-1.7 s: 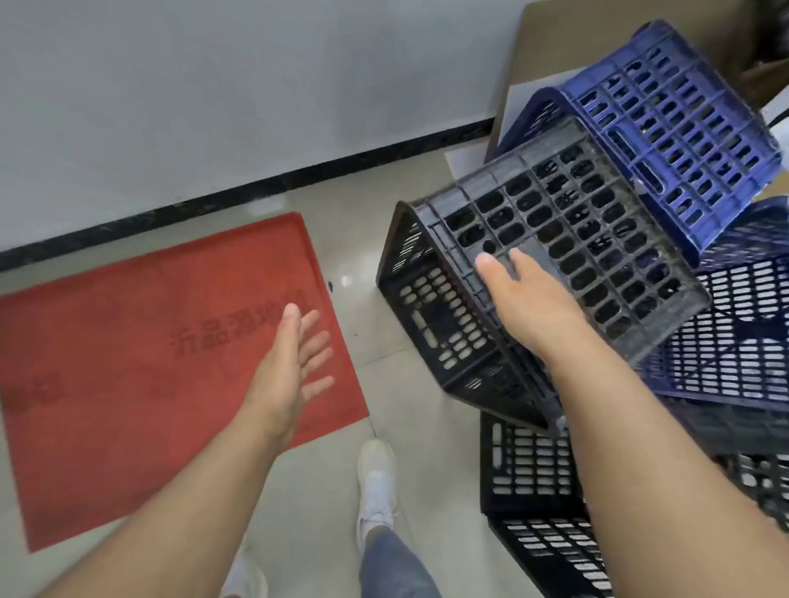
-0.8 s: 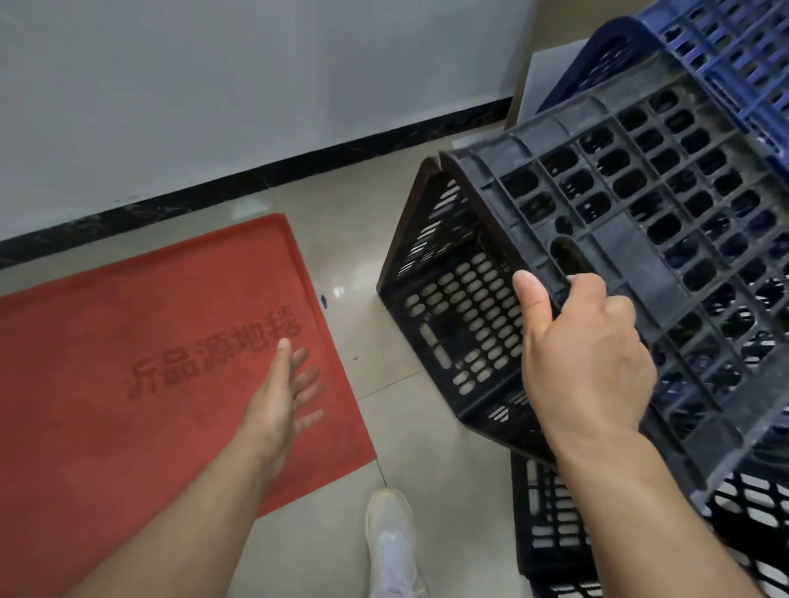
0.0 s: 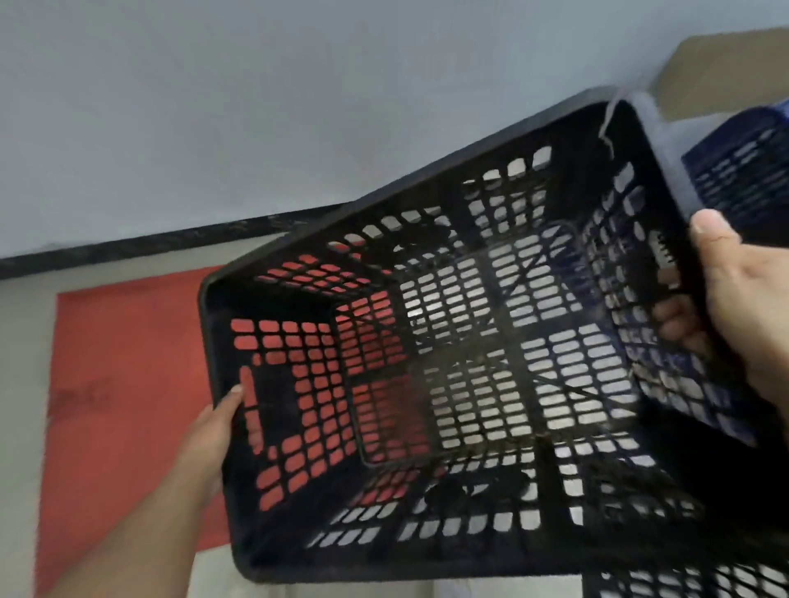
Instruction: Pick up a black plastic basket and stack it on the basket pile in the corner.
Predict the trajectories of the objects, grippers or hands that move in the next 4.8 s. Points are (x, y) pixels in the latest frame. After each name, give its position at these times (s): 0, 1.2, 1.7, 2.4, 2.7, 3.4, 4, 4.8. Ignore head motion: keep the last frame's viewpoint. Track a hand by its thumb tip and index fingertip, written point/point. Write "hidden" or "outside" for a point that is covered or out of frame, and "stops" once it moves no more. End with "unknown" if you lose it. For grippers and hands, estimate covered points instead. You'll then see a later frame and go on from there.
black plastic basket: (475, 358) outside outside outside outside outside outside outside
left hand: (243, 388)/(255, 401) outside outside outside outside outside outside outside
right hand: (704, 197)/(651, 291) outside outside outside outside outside outside outside

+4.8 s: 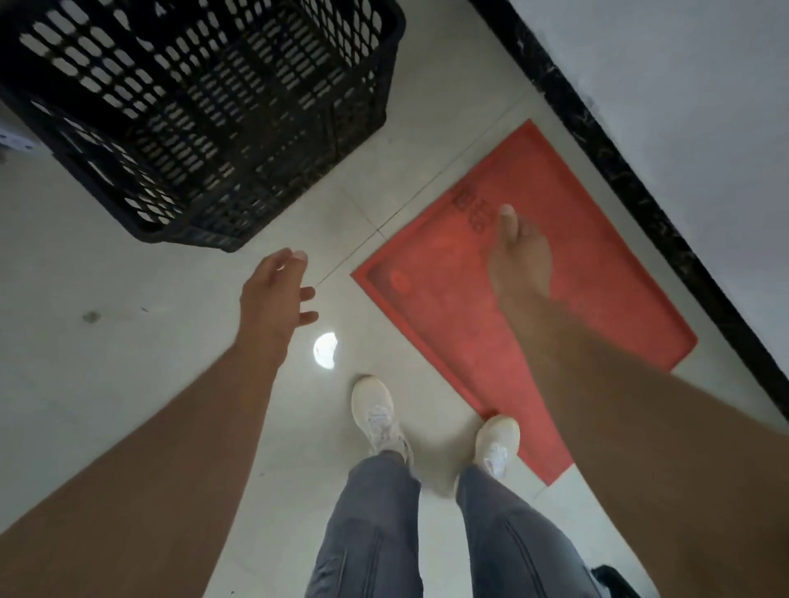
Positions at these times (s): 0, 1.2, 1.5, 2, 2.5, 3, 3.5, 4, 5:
black plastic basket: hidden outside outside outside outside outside outside outside (690, 383)
left hand: (298, 253)/(293, 249) (778, 589)/(738, 556) outside outside outside outside outside/(691, 597) (672, 480)/(624, 444) (613, 248)/(588, 253)
right hand: (511, 210)/(494, 230) outside outside outside outside outside outside outside (780, 455)/(748, 444)

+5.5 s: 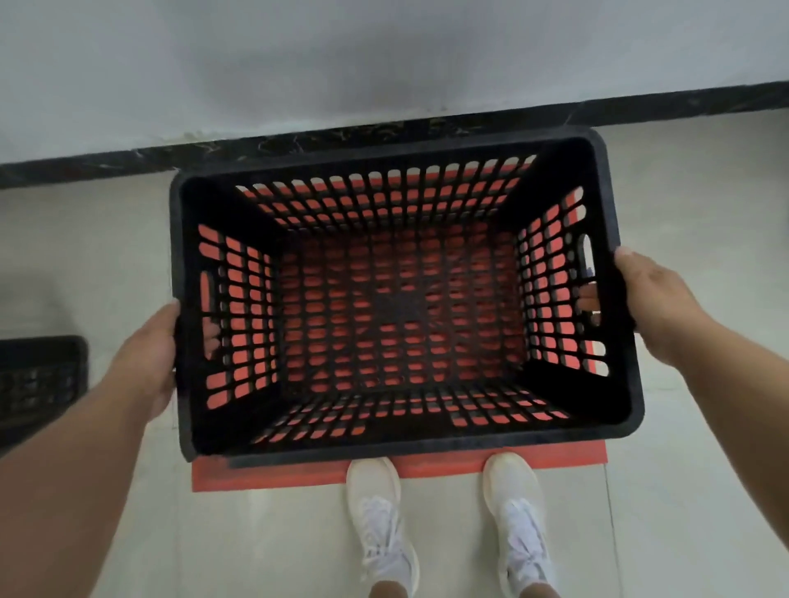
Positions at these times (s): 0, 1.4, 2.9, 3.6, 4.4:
black plastic basket: (401, 302) (162, 372) hidden hidden outside
left hand: (186, 306)/(223, 315) outside unknown
right hand: (615, 248)/(587, 270) (572, 68)/(530, 146) unknown

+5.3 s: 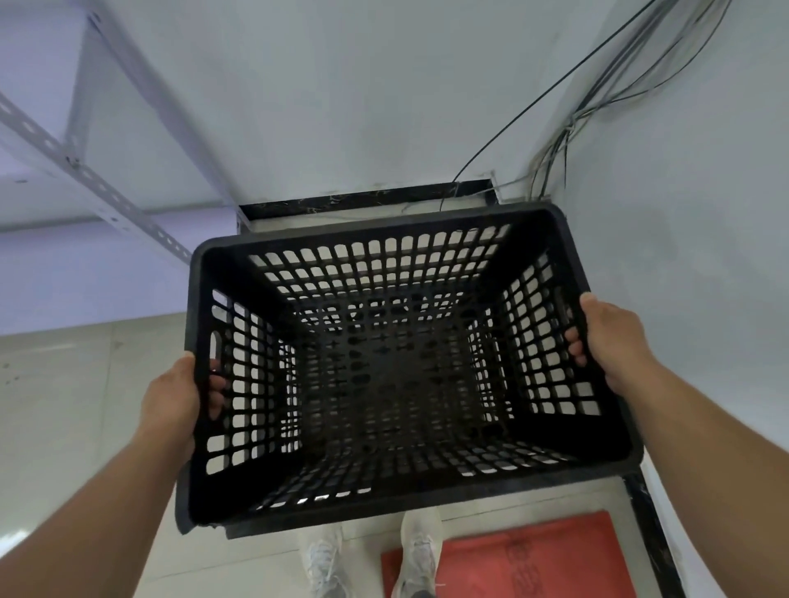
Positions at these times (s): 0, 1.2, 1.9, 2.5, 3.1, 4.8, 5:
black plastic basket: (397, 367) (385, 379) (390, 374) (391, 370) (399, 426) (378, 388) (378, 382)
left hand: (191, 354)/(222, 365) (187, 354)/(218, 367) (182, 352)/(216, 368) (198, 353)/(174, 345) (262, 464)/(241, 421) (170, 447)/(177, 452) (179, 438)/(184, 419)
right hand: (584, 294)/(565, 321) (581, 305)/(560, 330) (581, 298)/(563, 331) (561, 314)/(593, 305) (593, 404)/(589, 394) (602, 411)/(594, 394) (593, 414)/(585, 395)

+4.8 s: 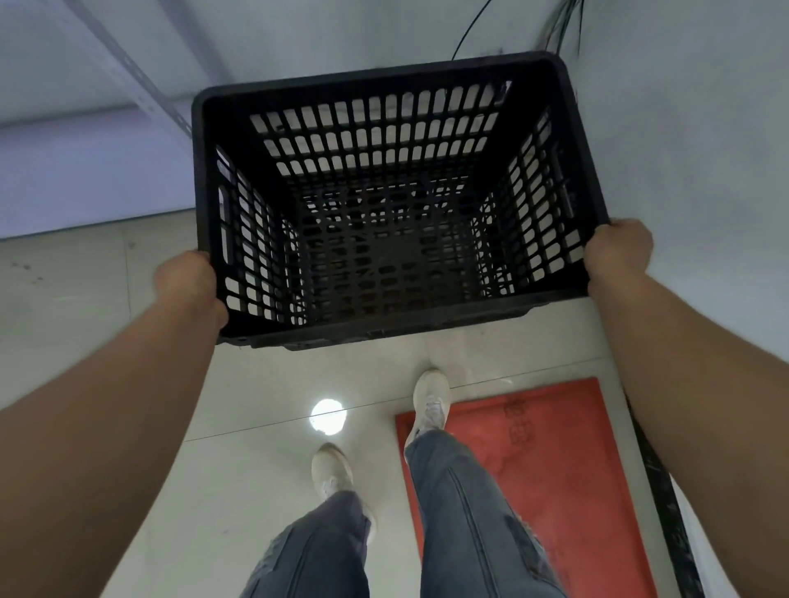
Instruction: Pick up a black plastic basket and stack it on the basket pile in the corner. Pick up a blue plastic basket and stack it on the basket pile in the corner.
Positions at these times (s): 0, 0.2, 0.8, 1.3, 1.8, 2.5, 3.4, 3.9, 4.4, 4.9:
black plastic basket: (394, 210) (395, 208) (391, 220) (392, 220) (393, 224) (394, 222) (399, 194) (399, 194) (399, 194) hidden
left hand: (210, 257)/(219, 254) (216, 252)/(217, 245) (215, 255)/(206, 246) (214, 249)/(208, 246) (214, 240)/(219, 246) (232, 234)/(215, 251) (231, 362)/(222, 301) outside unknown
right hand: (602, 235)/(596, 227) (594, 235)/(587, 224) (605, 238)/(604, 226) (609, 229)/(603, 216) (607, 224)/(600, 218) (598, 227)/(607, 224) (643, 413)/(590, 428) outside unknown

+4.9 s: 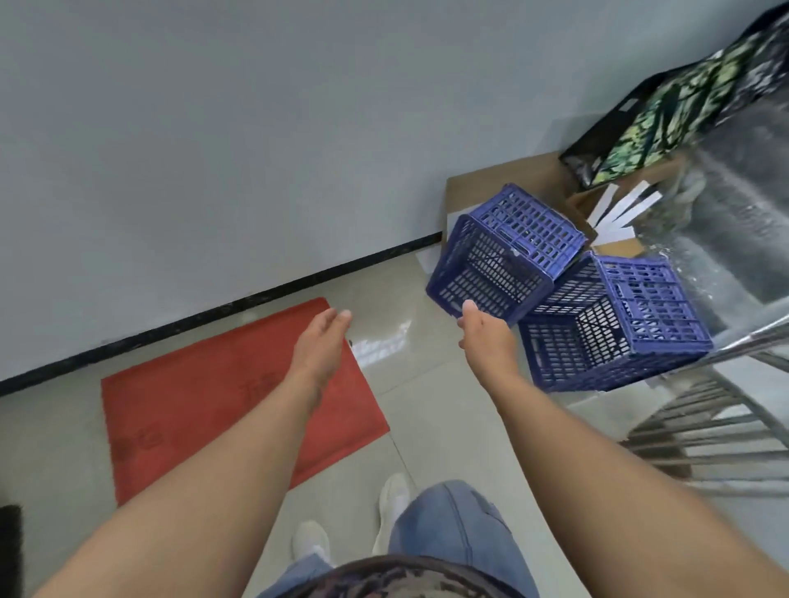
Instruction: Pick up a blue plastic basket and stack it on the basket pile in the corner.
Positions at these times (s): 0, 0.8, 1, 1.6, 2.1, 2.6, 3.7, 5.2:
blue plastic basket: (508, 256) (508, 256) (508, 256) (508, 256) (519, 253) (515, 255) (360, 338) (260, 389)
left hand: (345, 310)/(337, 304) (480, 209)/(465, 214) (471, 199)/(457, 202) (444, 243)/(437, 245) (433, 271)/(427, 276) (412, 278)/(405, 284) (242, 356)/(257, 365) (139, 387)/(160, 395)
right hand: (472, 299)/(455, 321) (573, 228)/(549, 247) (559, 217)/(544, 232) (498, 237)/(509, 234) (491, 235)/(501, 240) (484, 238)/(494, 244) (387, 255)/(387, 275) (324, 326)/(320, 339)

